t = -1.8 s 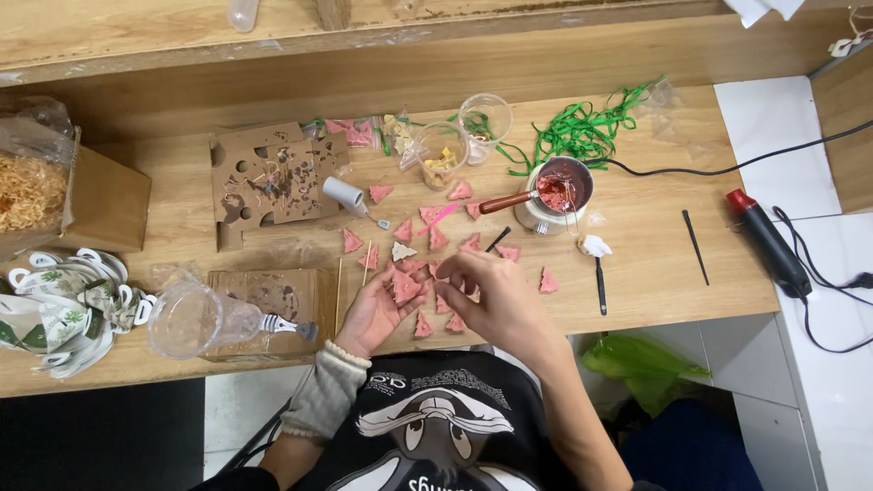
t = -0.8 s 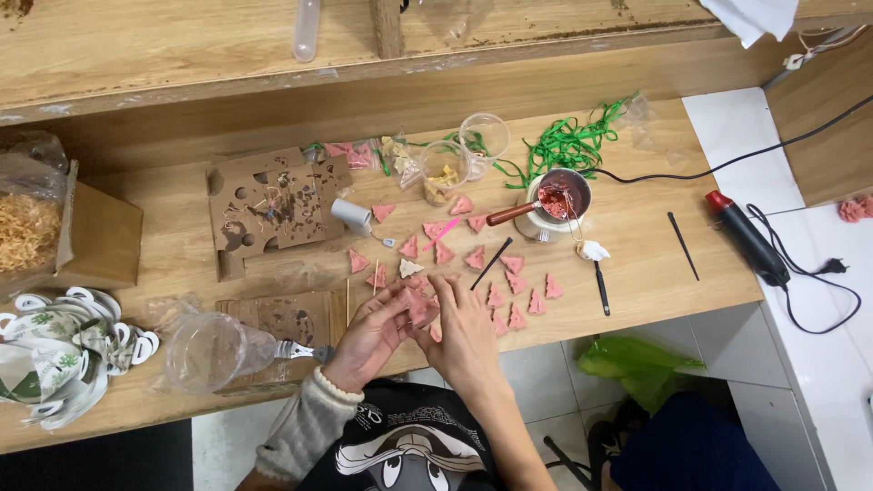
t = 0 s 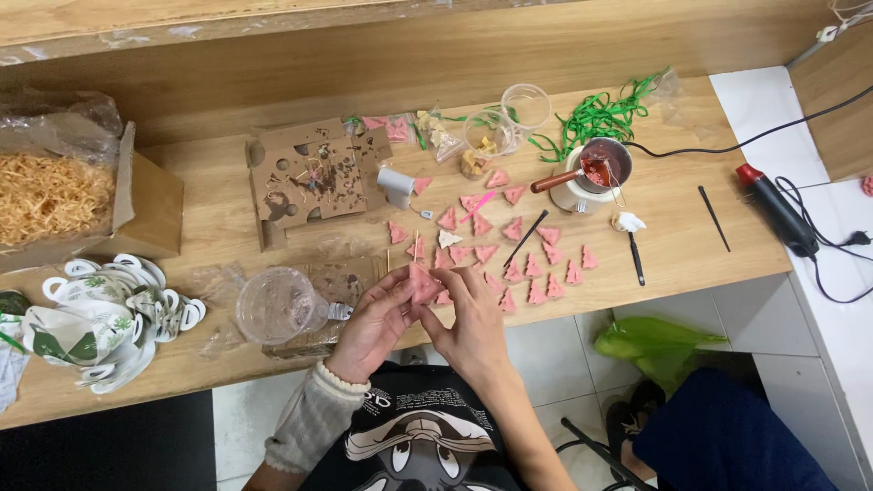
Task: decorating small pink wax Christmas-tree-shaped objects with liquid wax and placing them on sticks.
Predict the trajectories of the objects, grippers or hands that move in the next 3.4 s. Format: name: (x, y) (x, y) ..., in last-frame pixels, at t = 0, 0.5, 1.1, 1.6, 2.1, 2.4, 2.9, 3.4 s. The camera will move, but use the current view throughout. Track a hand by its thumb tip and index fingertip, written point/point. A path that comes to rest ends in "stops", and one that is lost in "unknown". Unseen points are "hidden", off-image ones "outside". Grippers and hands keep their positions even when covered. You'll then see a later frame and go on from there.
pink wax tree in clear mold: (423, 285) (426, 298) (423, 299) (390, 309) (369, 323) (341, 354) (392, 352) (451, 316)
wooden skewer: (415, 250) (415, 250) (415, 250) (415, 250) (415, 250) (403, 259) (511, 292) (566, 329)
left hand: (408, 281)/(422, 268) (410, 293)/(422, 278) (405, 294)/(421, 279) (372, 304)/(387, 290) (350, 327)/(363, 316) (323, 361)/(333, 347) (371, 341)/(392, 323) (439, 290)/(457, 291)
right hand: (421, 310)/(434, 270) (420, 322)/(435, 282) (416, 325)/(432, 286) (398, 333)/(400, 291) (407, 304)/(414, 302) (404, 287)/(408, 285) (470, 293)/(465, 291) (499, 310)/(503, 309)

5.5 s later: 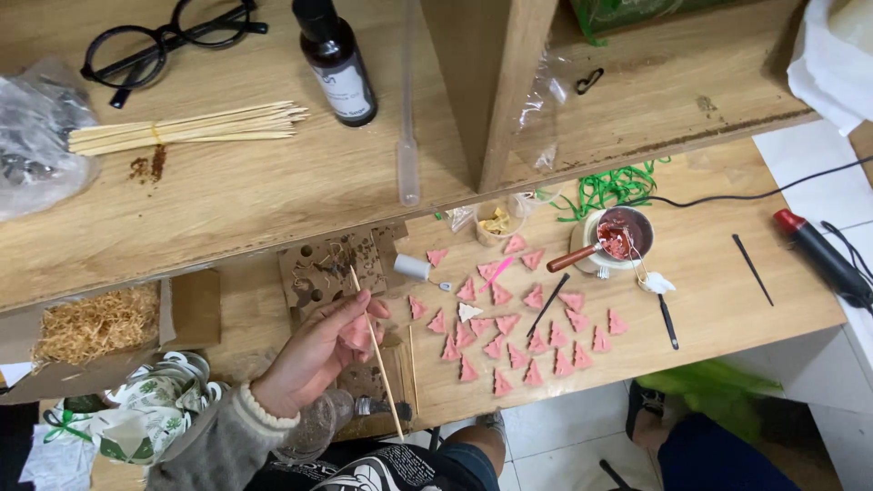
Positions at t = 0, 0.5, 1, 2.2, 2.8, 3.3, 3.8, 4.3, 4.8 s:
pink wax tree in clear mold: (355, 331) (300, 339) outside outside outside outside (450, 388) (442, 394) (442, 394)
wooden skewer: (377, 352) (265, 430) outside outside outside outside outside (469, 356) outside
pink wax tree in clear mold: (499, 293) (499, 293) (499, 293) (499, 293) (499, 293) (499, 293) (499, 293) (519, 290) (308, 464)
left hand: (361, 293)/(383, 315) (290, 303)/(319, 322) (70, 473)/(110, 482) (273, 444)/(294, 423) (266, 459)/(306, 431) (307, 481)/(335, 416) (236, 461)/(273, 428) (200, 448)/(230, 426) (265, 463)/(291, 404)

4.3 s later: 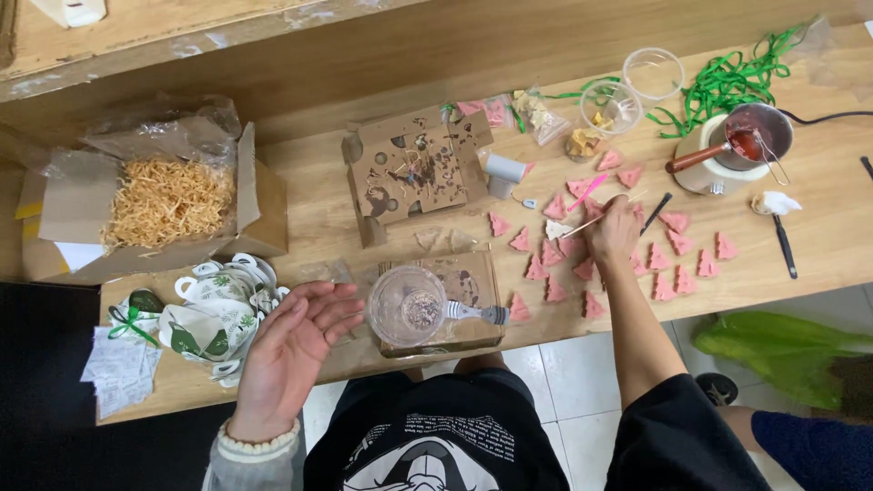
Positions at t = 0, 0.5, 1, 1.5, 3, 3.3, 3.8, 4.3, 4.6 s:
wooden skewer: (587, 225) (510, 307) (531, 379) (510, 339) (512, 322) (520, 316) (518, 326) (514, 331) (506, 340)
pink wax tree in clear mold: (595, 210) (439, 298) (385, 343) (376, 346) (379, 339) (383, 334) (384, 334) (380, 332) (377, 330)
left hand: (302, 303)/(331, 286) (387, 302)/(405, 255) (388, 327)/(398, 267) (383, 318)/(414, 279) (393, 320)/(414, 276) (399, 325)/(409, 273) (401, 323)/(410, 270) (396, 325)/(405, 270) (397, 324)/(403, 270)
right hand: (590, 206)/(610, 207) (460, 298)/(504, 297) (491, 343)/(458, 308) (442, 321)/(435, 308) (441, 310)/(433, 309) (448, 301)/(445, 301) (447, 308)/(440, 305) (440, 310)/(432, 305) (437, 312)/(429, 308)

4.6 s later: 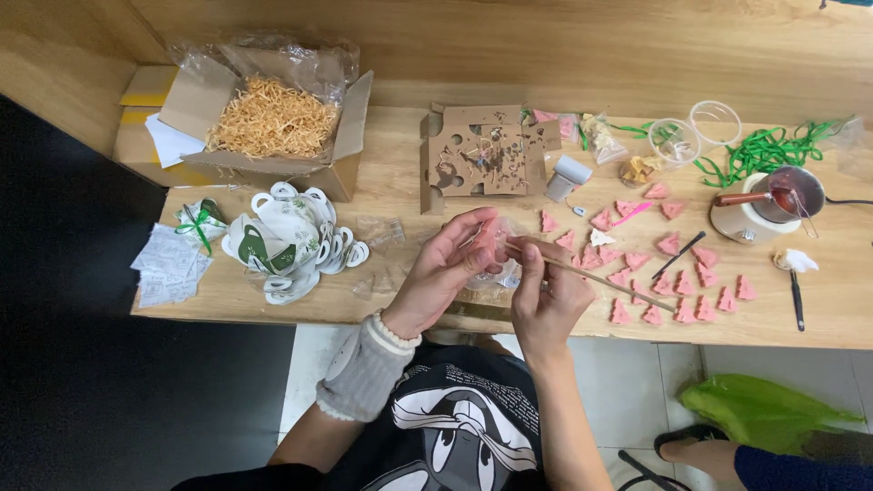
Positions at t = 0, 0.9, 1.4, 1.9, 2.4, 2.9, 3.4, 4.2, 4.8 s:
wooden skewer: (589, 276) (591, 300) (579, 303) (581, 302) (583, 302) (579, 300) (593, 291) (588, 291) (587, 295)
left hand: (488, 251)/(495, 213) (489, 257)/(492, 215) (492, 260)/(494, 216) (488, 259)/(490, 213) (489, 261)/(489, 211) (488, 262)/(487, 211) (498, 280)/(490, 219) stops
right hand: (533, 243)/(522, 241) (520, 263)/(520, 253) (520, 259)/(519, 251) (519, 261)/(519, 254) (519, 262)/(522, 258) (518, 262)/(520, 258) stops

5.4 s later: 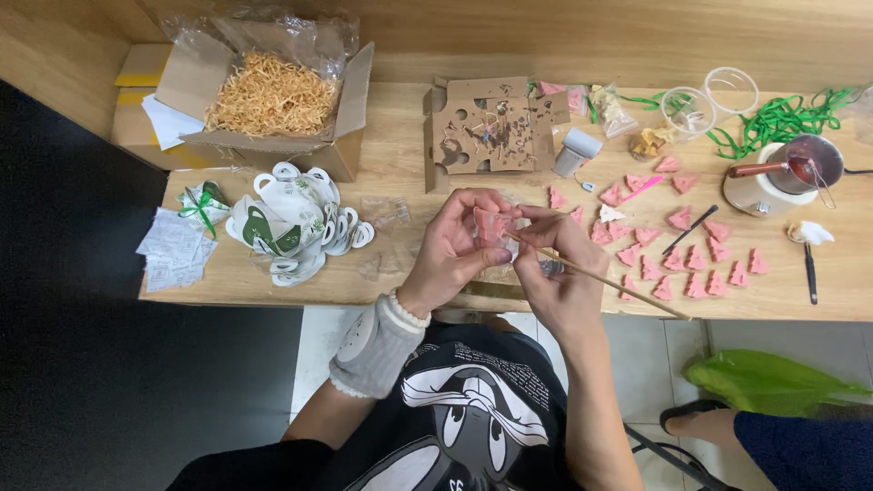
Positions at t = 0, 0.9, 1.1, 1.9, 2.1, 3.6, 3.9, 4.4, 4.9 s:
left hand: (507, 257)/(494, 210) (505, 253)/(486, 218) (505, 253)/(482, 219) (507, 251)/(477, 224) (508, 250)/(478, 222) (508, 246)/(476, 226) (505, 240)/(490, 211) (497, 238)/(492, 214) (493, 232)/(491, 213)

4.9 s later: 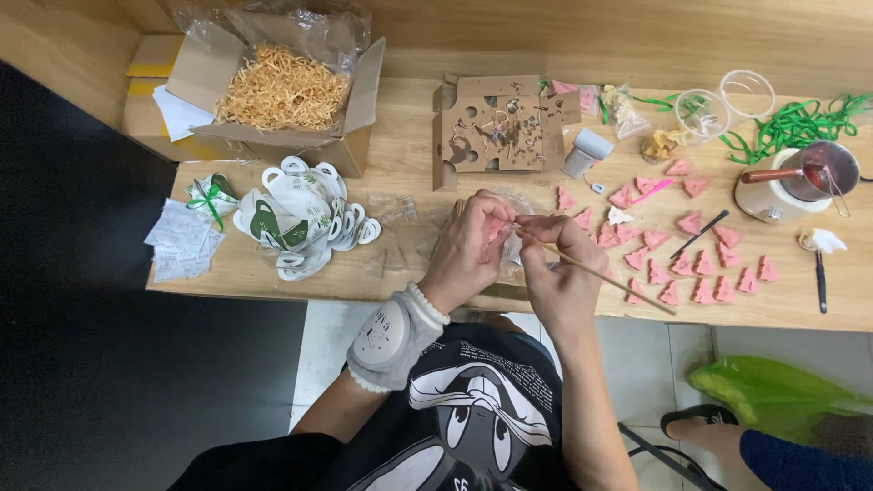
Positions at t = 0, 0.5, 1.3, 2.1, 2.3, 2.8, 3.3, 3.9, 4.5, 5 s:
wooden skewer: (593, 271) (587, 277) (590, 279) (593, 282) (600, 282) (592, 291) (585, 288) (577, 287) (562, 293) (588, 279)
left hand: (501, 233)/(500, 213) (500, 236)/(501, 213) (501, 237)/(504, 209) (503, 238)/(507, 209) (504, 240)/(508, 212) (507, 232)/(503, 210) (510, 227)/(500, 206) (517, 225)/(497, 203) (525, 234)/(488, 203) (523, 236)/(489, 204)
right hand: (530, 238)/(533, 241) (530, 240)/(531, 243) (528, 244)/(530, 247) (528, 245)/(531, 246) (532, 246)/(532, 248) (524, 250)/(525, 251) (523, 251)/(521, 253) (516, 253)/(519, 252) (511, 257)/(516, 253) (519, 262)/(519, 257)

